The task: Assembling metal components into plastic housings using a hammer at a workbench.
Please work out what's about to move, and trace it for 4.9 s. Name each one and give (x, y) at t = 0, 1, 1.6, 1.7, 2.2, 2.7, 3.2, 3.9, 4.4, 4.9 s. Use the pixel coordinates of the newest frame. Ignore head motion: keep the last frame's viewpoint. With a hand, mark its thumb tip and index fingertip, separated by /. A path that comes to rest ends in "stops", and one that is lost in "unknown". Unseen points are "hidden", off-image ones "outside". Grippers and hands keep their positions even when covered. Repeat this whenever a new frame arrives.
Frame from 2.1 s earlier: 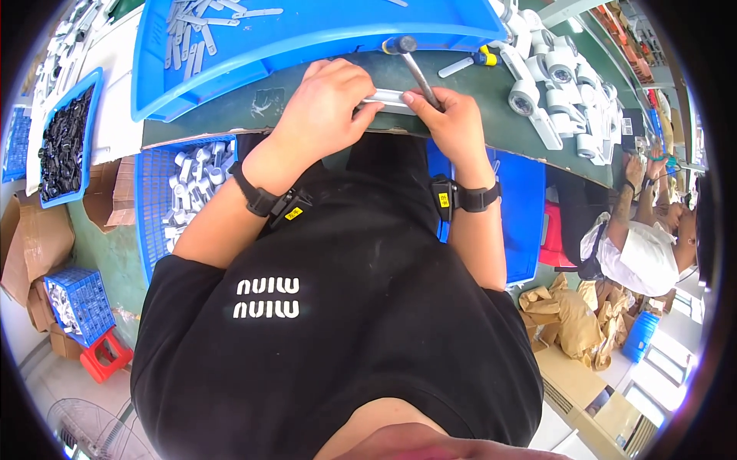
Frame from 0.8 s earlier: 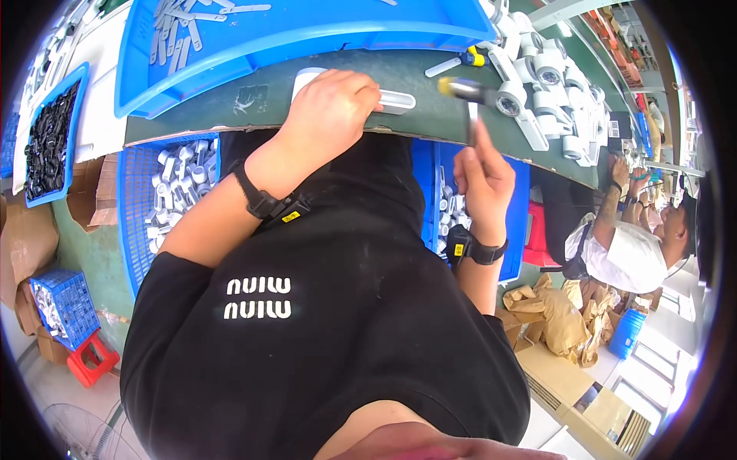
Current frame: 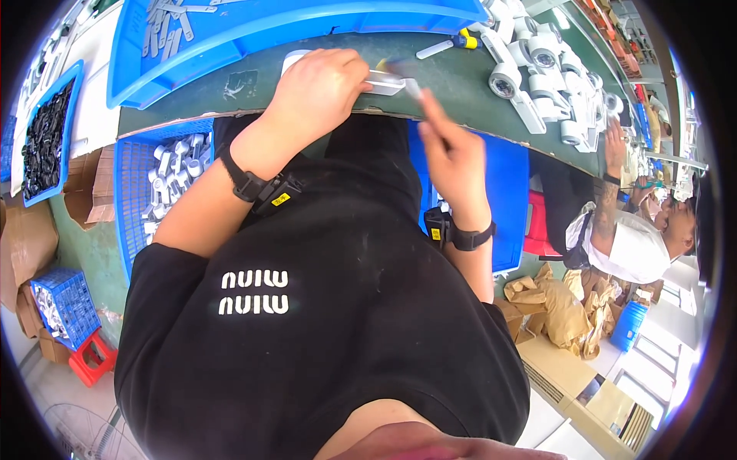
small hammer with yellow and black tips: (412, 85) (445, 71) (426, 59) (471, 58) (405, 64) (438, 55) (458, 47) (480, 75) (374, 81) (459, 59)
white plastic housing with slotted handle: (366, 78) (378, 60) stops
left hand: (364, 83)/(358, 75) (345, 82)/(351, 63) (339, 73)/(349, 59) (339, 73)/(349, 59) (338, 72)/(347, 59) (345, 70)/(355, 55) (345, 70)/(347, 50) (343, 71)/(345, 52) (341, 71)/(332, 41) (343, 71)/(343, 50)
right hand: (430, 127)/(434, 93) (442, 114)/(450, 79) (429, 105)/(435, 70) (447, 100)/(457, 66) (427, 102)/(428, 68) (424, 102)/(428, 65) (422, 103)/(431, 69) (444, 112)/(464, 72) (400, 116)/(399, 77) (451, 94)/(463, 68)

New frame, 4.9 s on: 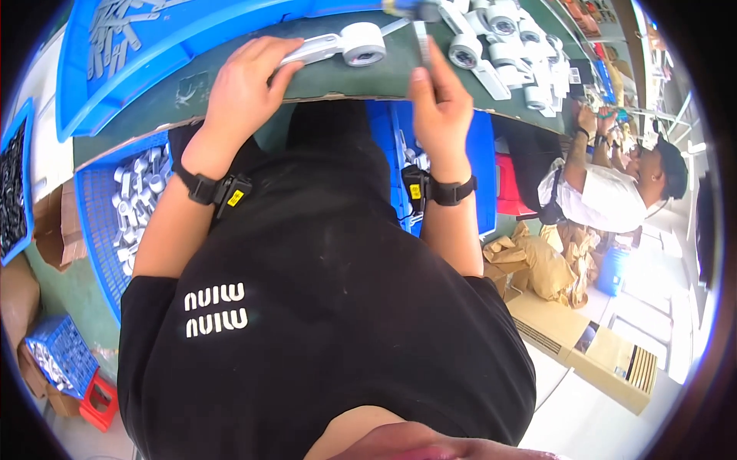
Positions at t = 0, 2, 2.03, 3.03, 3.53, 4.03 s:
small hammer with yellow and black tips: (421, 34) (447, 44) (446, 42) (430, 28) (415, 23) (382, 28)
white plastic housing with slotted handle: (476, 63) (476, 63) (476, 63) (328, 55) (319, 62) (324, 64)
flat gray metal strip: hidden (136, 42) (134, 40) (355, 60) (343, 60) (345, 61)
left hand: (301, 60)/(299, 38) (138, 50)/(120, 57) (138, 51)/(122, 58) (345, 72)/(342, 57) (327, 70)/(316, 46) (327, 69)/(309, 63)
right hand: (415, 71)/(426, 44) (408, 63)/(401, 52) (408, 63)/(401, 52) (385, 57)/(375, 38) (378, 54)/(378, 57) (368, 55)/(370, 58)

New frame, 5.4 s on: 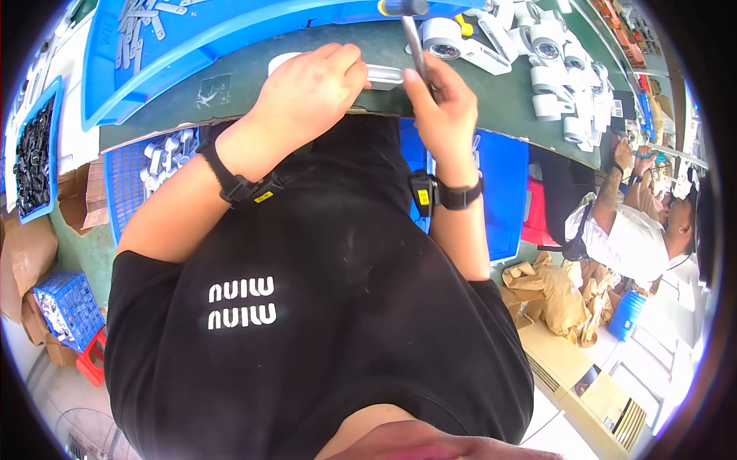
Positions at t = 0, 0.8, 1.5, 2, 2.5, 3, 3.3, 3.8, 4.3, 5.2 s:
small hammer with yellow and black tips: (412, 37) (411, 93) (424, 88) (411, 69) (419, 63) (374, 80) (377, 81) (431, 47) (439, 47) (444, 50)
white plastic housing with slotted handle: (363, 76) (345, 73) (368, 64) (369, 66) (371, 66) (360, 67) (357, 68) (322, 50) (260, 66) (282, 76)
left hand: (359, 82)/(354, 77) (358, 79)/(350, 75) (325, 86)/(334, 73) (324, 78)/(332, 65) (325, 77)/(331, 67) (325, 82)/(325, 46) (325, 81)/(324, 48) (297, 60)/(300, 5) (334, 66)/(333, 60) (150, 13)/(149, 13)
right hand: (403, 72)/(406, 60) (424, 136)/(426, 103) (423, 131)/(428, 97) (422, 120)/(423, 84) (419, 115)/(423, 77) (407, 123)/(390, 82) (406, 116)/(393, 82) (434, 85)/(435, 53) (440, 80)/(437, 50) (440, 84)/(441, 55)

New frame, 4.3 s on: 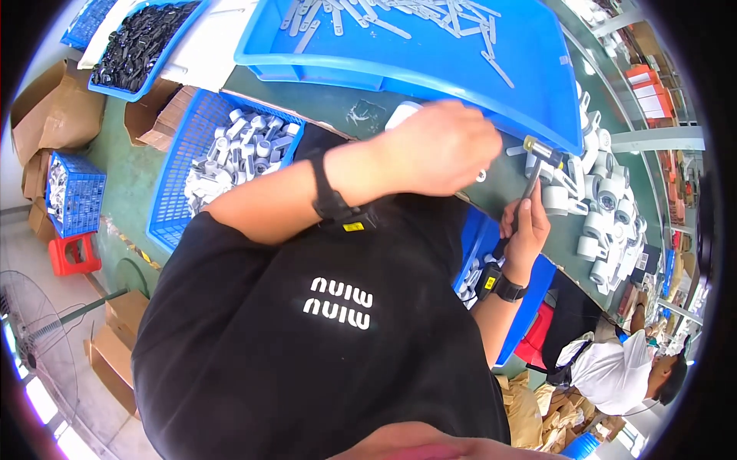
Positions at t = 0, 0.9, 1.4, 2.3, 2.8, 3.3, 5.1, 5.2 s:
small hammer with yellow and black tips: (536, 172) (537, 176) (541, 178) (556, 189) (557, 188) (557, 186) (526, 174) (520, 180)
white plastic housing with slotted handle: (415, 121) (430, 140) (430, 140) (430, 140) (430, 140) (430, 140) (452, 152) (450, 151)
left hand: (475, 159)/(477, 155) (326, 1)/outside outside outside outside (316, 14)/(317, 13) (461, 172)/(462, 163) (461, 171)/(459, 163)
right hand: (526, 199)/(532, 173) (524, 202)/(532, 178) (528, 203)/(537, 179) (521, 196)/(519, 192) (520, 195)/(520, 190) (521, 195)/(521, 191) (496, 187)/(490, 186) (489, 194)/(483, 193)

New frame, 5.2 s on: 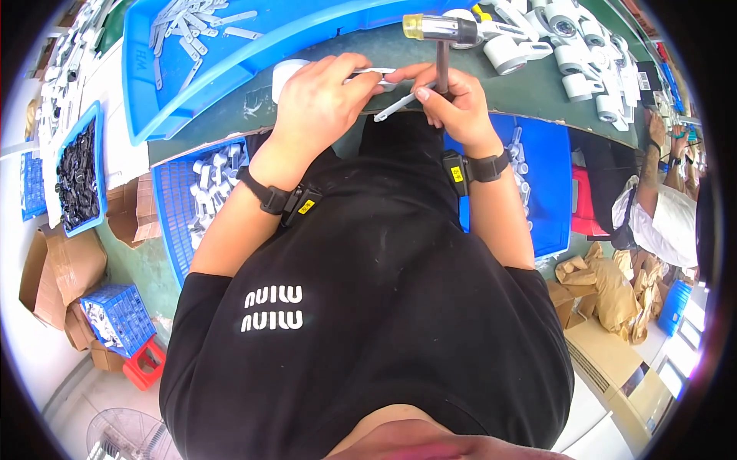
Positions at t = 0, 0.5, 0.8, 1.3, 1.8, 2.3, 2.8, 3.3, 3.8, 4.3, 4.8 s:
small hammer with yellow and black tips: (442, 55) (451, 45) (446, 34) (397, 22) (398, 29) (395, 33) (406, 31) (446, 75) (454, 64) (449, 83) (469, 47)
white plastic housing with slotted handle: (357, 76) (359, 78) (342, 80) (332, 83) (351, 79) (363, 78) (373, 78) (364, 79) (361, 80) (397, 58) (406, 52)
flat gray metal strip: (396, 106) (395, 88) (384, 73) (358, 74) (365, 74) hidden hidden hidden hidden hidden hidden
left hand: (378, 88)/(369, 81) (361, 85)/(361, 58) (342, 86)/(341, 46) (348, 87)/(336, 54) (348, 85)/(339, 75) (350, 79)/(347, 72) (364, 86)/(360, 81) (364, 83)/(357, 81) (365, 84)/(362, 75) (359, 89)/(371, 75) (376, 78)/(374, 65)
right hand: (419, 90)/(413, 93) (422, 83)/(416, 80) (421, 67)/(408, 66) (384, 65)/(379, 67) (383, 70)/(396, 63) (382, 72)/(392, 72) (402, 69)/(401, 52) (466, 124)/(463, 83) (460, 120)/(456, 79) (461, 127)/(460, 88) (468, 104)/(471, 64)

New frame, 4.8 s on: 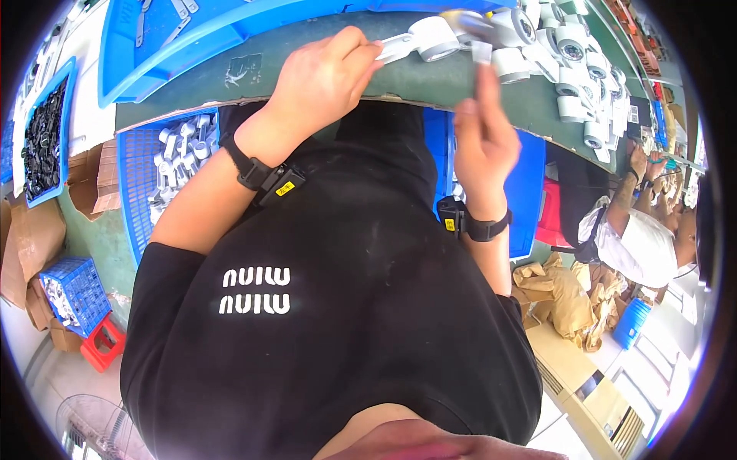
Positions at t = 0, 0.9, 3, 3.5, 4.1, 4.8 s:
small hammer with yellow and black tips: (481, 51) (505, 65) (358, 54) (349, 68) (537, 74) (588, 111)
left hand: (376, 64)/(377, 49) (380, 63)/(364, 32) (214, 193)/(200, 193) (218, 202)/(217, 201) (213, 184)/(211, 186) (237, 134)/(236, 135)
right hand: (468, 106)/(480, 68) (460, 112)/(467, 73) (386, 66)/(384, 57) (384, 77)/(382, 62) (541, 89)/(559, 55) (557, 95)/(566, 87)

